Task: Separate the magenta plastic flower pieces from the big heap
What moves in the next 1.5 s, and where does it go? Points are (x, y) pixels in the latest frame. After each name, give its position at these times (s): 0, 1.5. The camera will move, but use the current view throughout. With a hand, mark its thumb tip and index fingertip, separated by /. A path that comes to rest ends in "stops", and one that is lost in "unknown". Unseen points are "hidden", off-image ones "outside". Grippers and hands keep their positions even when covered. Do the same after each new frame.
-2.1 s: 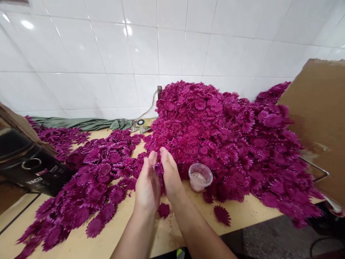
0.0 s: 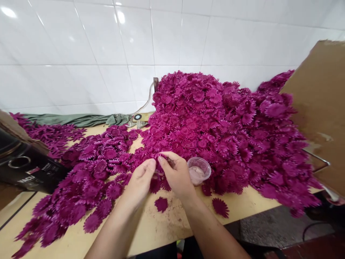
right hand: (159, 158)/(154, 155) (168, 141)/(164, 144)

